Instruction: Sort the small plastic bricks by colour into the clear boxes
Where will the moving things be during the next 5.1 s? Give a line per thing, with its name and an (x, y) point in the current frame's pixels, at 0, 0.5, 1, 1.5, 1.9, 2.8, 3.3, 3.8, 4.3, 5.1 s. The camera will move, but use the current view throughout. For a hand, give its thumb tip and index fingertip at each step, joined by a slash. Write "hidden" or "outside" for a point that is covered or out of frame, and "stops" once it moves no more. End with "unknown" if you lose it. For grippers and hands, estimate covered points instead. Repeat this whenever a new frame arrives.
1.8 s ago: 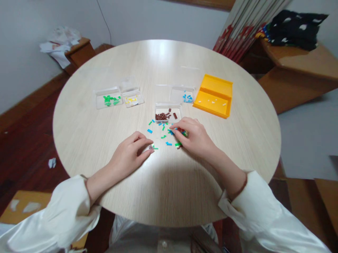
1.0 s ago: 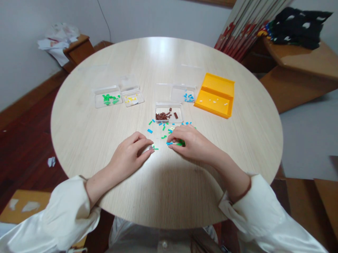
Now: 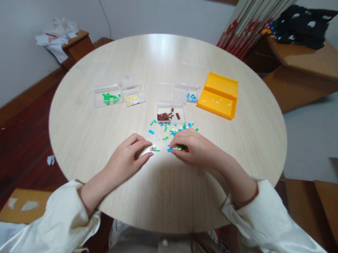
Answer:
flat blue brick: (170, 150) (162, 148) (160, 147) stops
right hand: (172, 149)/(171, 152) (164, 147)/(164, 149) (164, 146)/(163, 150) (163, 146)/(162, 150) (163, 147)/(161, 151) (158, 152)/(159, 148) (158, 150)/(159, 149) (157, 151)/(160, 149) (157, 150)/(159, 149) (167, 143)/(165, 145)

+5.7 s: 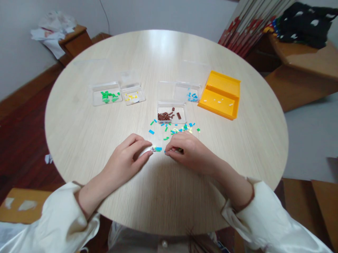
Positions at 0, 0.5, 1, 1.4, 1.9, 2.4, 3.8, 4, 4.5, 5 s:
right hand: (166, 151)/(167, 155) (162, 153)/(165, 155) (162, 151)/(165, 154) (162, 150)/(165, 154) (173, 139)/(173, 142) (168, 142)/(164, 142) (166, 142)/(165, 146) (164, 142)/(163, 145) (166, 142)/(165, 143) (161, 138)/(161, 141)

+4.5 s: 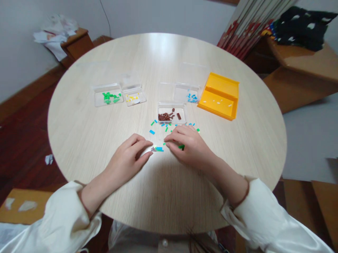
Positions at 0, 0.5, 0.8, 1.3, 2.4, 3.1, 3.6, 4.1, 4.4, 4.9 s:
small green brick: (165, 143) (160, 139) (155, 139) (153, 139) (152, 143) (151, 145) stops
left hand: (151, 151)/(153, 147) (151, 151)/(154, 147) (151, 150)/(152, 146) (143, 147)/(153, 141) stops
right hand: (167, 142)/(165, 143) (162, 138)/(161, 141) (158, 137)/(156, 140) (158, 139)/(154, 142) (158, 142)/(152, 144) stops

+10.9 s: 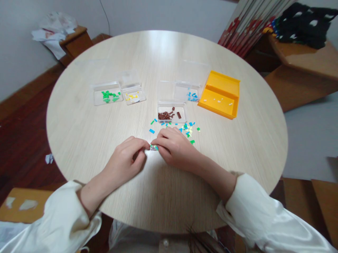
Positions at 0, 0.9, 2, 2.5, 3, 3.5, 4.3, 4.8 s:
small green brick: hidden hidden (165, 140) (164, 139) (163, 138) (162, 138) (156, 141) (154, 143)
left hand: (141, 149)/(149, 152) (142, 150)/(150, 152) (144, 147)/(148, 147) (146, 148)/(149, 148) (145, 147)/(149, 147) (153, 151)/(150, 148) stops
right hand: (158, 143)/(152, 146) (158, 143)/(152, 146) (169, 139)/(165, 140) (163, 138)/(163, 141) (164, 138)/(164, 140) (163, 136)/(163, 138) (158, 139)/(157, 142) (156, 140)/(156, 143)

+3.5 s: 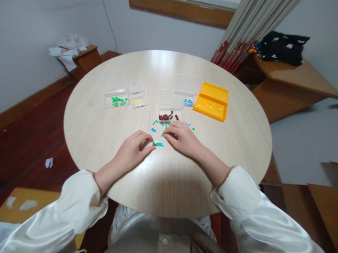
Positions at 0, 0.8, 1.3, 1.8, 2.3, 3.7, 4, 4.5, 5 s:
small green brick: (162, 136) (157, 139) (156, 140) (156, 140) (156, 140) (155, 140) hidden hidden hidden
right hand: (164, 134)/(163, 136) (159, 137)/(158, 140) (157, 138)/(157, 141) (157, 138)/(156, 141) (157, 138)/(155, 141) (158, 138)/(155, 141) (160, 138)/(156, 142) (163, 137)/(158, 141) (162, 148)/(161, 143)

